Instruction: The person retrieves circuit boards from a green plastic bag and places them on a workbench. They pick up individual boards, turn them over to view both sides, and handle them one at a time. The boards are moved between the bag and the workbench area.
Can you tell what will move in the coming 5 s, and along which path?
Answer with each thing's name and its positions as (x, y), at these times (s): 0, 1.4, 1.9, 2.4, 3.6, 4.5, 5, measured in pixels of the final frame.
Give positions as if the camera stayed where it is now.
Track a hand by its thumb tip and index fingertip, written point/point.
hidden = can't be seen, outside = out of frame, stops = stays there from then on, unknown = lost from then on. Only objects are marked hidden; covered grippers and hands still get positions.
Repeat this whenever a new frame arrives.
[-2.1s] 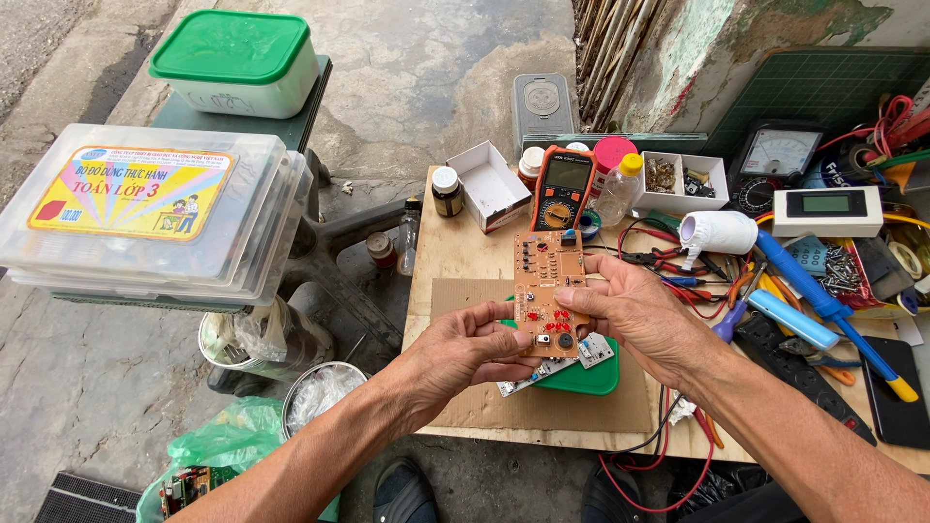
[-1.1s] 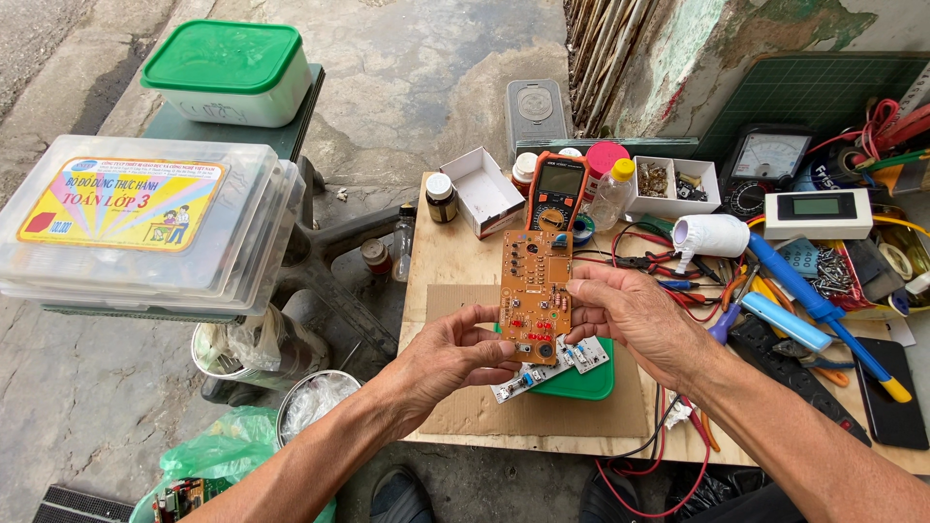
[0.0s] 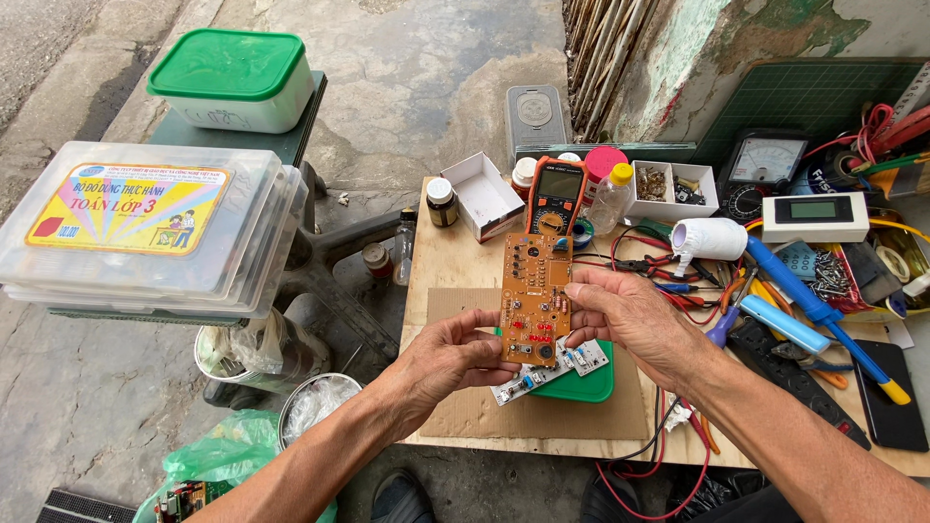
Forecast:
orange circuit board with green back: (536, 298) (538, 295) (534, 299) (496, 288) (500, 305) (503, 316) (512, 306)
left hand: (501, 345)/(516, 325) (509, 331)/(519, 315) (500, 334)/(511, 320) (503, 313)/(516, 306) (467, 303)/(519, 300) (468, 316)/(520, 324) (488, 328)/(522, 298)
right hand: (567, 289)/(545, 291) (568, 286)/(548, 292) (565, 288)/(549, 292) (528, 292)/(507, 289) (558, 281)/(544, 258) (562, 274)/(553, 288) (580, 263)/(561, 285)

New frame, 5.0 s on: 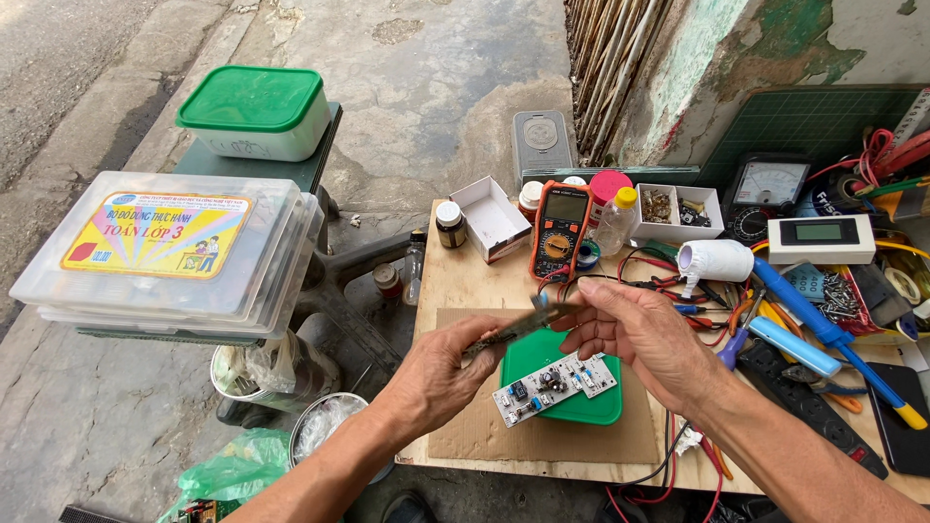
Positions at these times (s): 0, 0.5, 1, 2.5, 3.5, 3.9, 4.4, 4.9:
orange circuit board with green back: (519, 327) (511, 314) (548, 292) (542, 287) (542, 290) (540, 290) (537, 297) (523, 313)
left hand: (496, 348)/(529, 320) (449, 327)/(432, 243) (531, 277)/(533, 268) (533, 353)/(531, 312) (523, 351)/(531, 314) (524, 351)/(533, 320) (515, 326)/(518, 327) (495, 291)/(501, 277)
right hand: (585, 285)/(567, 306) (567, 315)/(561, 287) (590, 317)/(585, 285) (579, 320)/(572, 302) (580, 322)/(570, 313) (578, 324)/(572, 311) (571, 331)/(565, 320) (563, 342)/(556, 330)

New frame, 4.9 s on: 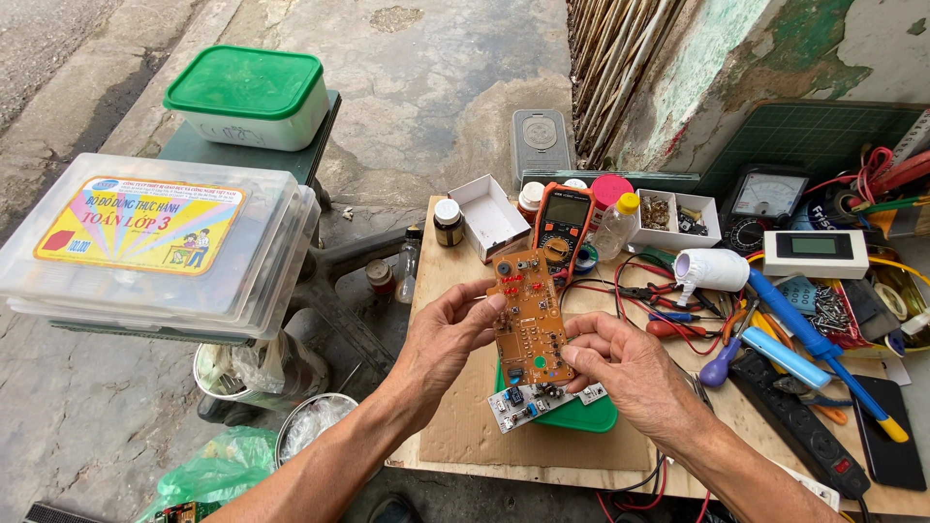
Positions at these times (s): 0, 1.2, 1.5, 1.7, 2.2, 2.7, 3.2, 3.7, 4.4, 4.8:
orange circuit board with green back: (526, 320) (521, 332) (522, 332) (522, 333) (522, 335) (524, 333) (537, 327) (543, 327) (556, 339) (556, 337)
left hand: (501, 297)/(505, 282) (493, 292)/(507, 294) (492, 293)/(508, 293) (498, 298)/(511, 294) (499, 303)/(510, 297) (492, 296)/(505, 293) (525, 329)/(528, 308) (533, 330)/(535, 310) (543, 343)/(549, 318) (544, 340)/(550, 315)
right hand: (565, 350)/(558, 337) (560, 361)/(552, 345) (559, 360)/(553, 348) (559, 361)/(552, 349) (558, 363)/(552, 350) (560, 360)/(552, 348) (556, 328)/(549, 282) (559, 325)/(547, 288) (554, 299)/(553, 299) (560, 293)/(554, 298)

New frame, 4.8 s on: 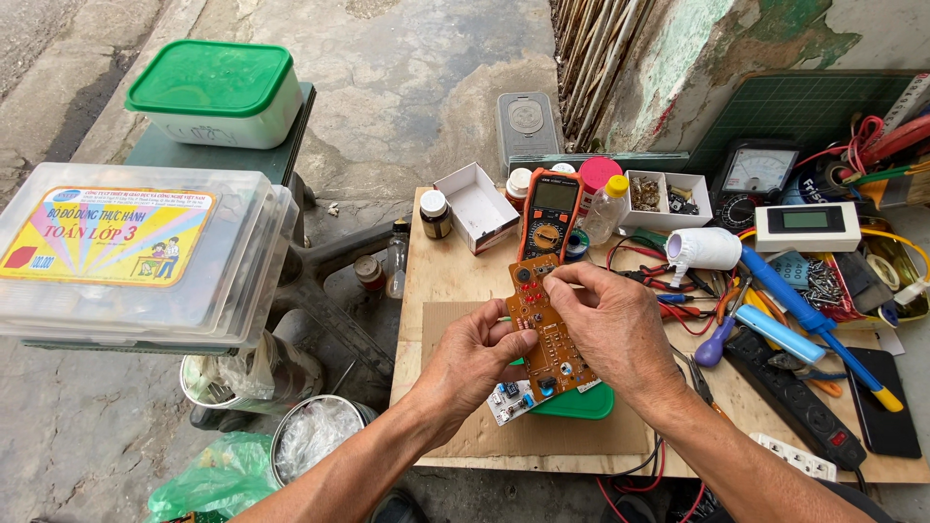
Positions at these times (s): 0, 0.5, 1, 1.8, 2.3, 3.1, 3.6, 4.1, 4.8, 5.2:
orange circuit board with green back: (548, 328) (534, 314) (530, 309) (526, 301) stops
left hand: (536, 332)/(541, 306) (516, 322)/(521, 296) (512, 315)/(521, 289) (506, 308)/(525, 287) (500, 313)/(517, 279) (496, 315)/(514, 277) (493, 314)/(511, 277) (495, 313)/(509, 278) stops
right hand: (550, 283)/(544, 288) (575, 283)/(559, 275) (560, 310)/(546, 287) (560, 310)/(540, 303) stops

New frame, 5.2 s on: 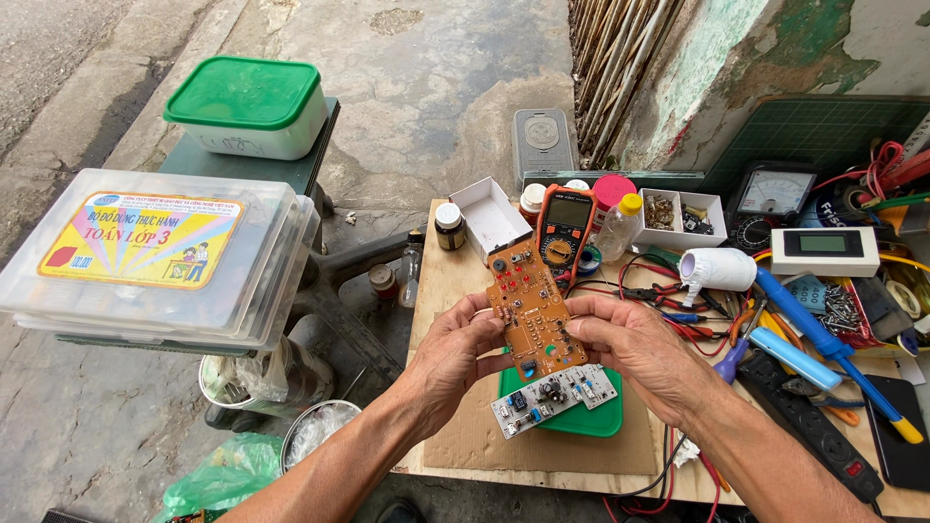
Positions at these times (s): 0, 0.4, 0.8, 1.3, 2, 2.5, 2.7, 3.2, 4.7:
orange circuit board with green back: (533, 311) (545, 303) (555, 275) (556, 284) (551, 286) (551, 287) (548, 286) (563, 275) (571, 278)
left hand: (505, 322)/(516, 297) (515, 308)/(504, 297) (554, 299)/(567, 275) (547, 301)/(558, 276) (537, 306)/(547, 281) (535, 305)/(546, 282) (535, 304)/(543, 283) (562, 285)/(560, 276) (539, 293)/(537, 283)
right hand: (568, 329)/(548, 317) (576, 319)/(561, 306) (563, 331)/(565, 295) (622, 312)/(604, 270) (614, 314)/(600, 269) (617, 313)/(603, 263) (597, 313)/(589, 272) (585, 317)/(570, 276) (614, 295)/(586, 270)

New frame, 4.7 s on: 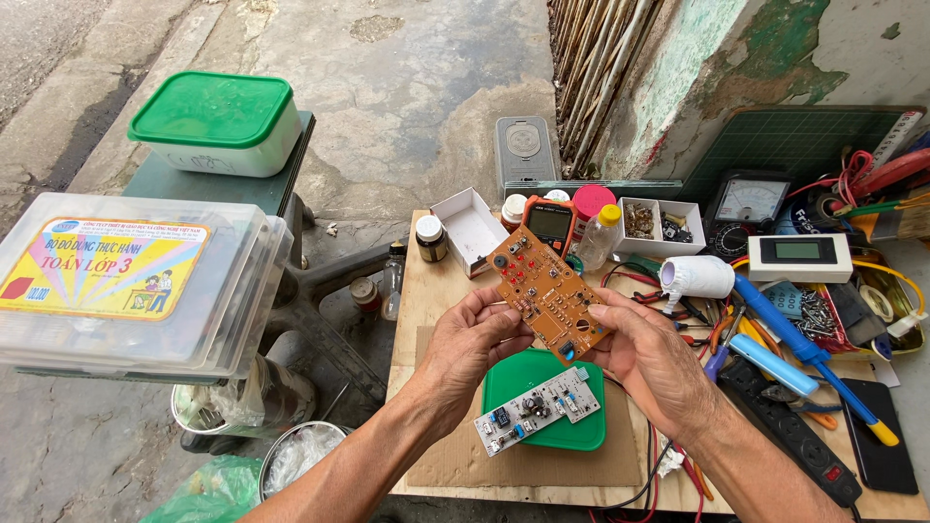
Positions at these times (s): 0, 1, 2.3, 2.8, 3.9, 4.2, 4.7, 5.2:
orange circuit board with green back: (549, 293) (545, 298) (561, 318) (562, 320) (561, 322) (556, 323) (555, 325) (554, 330)
right hand: (592, 311)/(565, 285) (598, 307)/(577, 287) (604, 303)/(588, 289) (605, 305)/(589, 291) (601, 307)/(584, 288) (601, 313)/(584, 292) (600, 314)/(582, 296) (596, 313)/(579, 298)

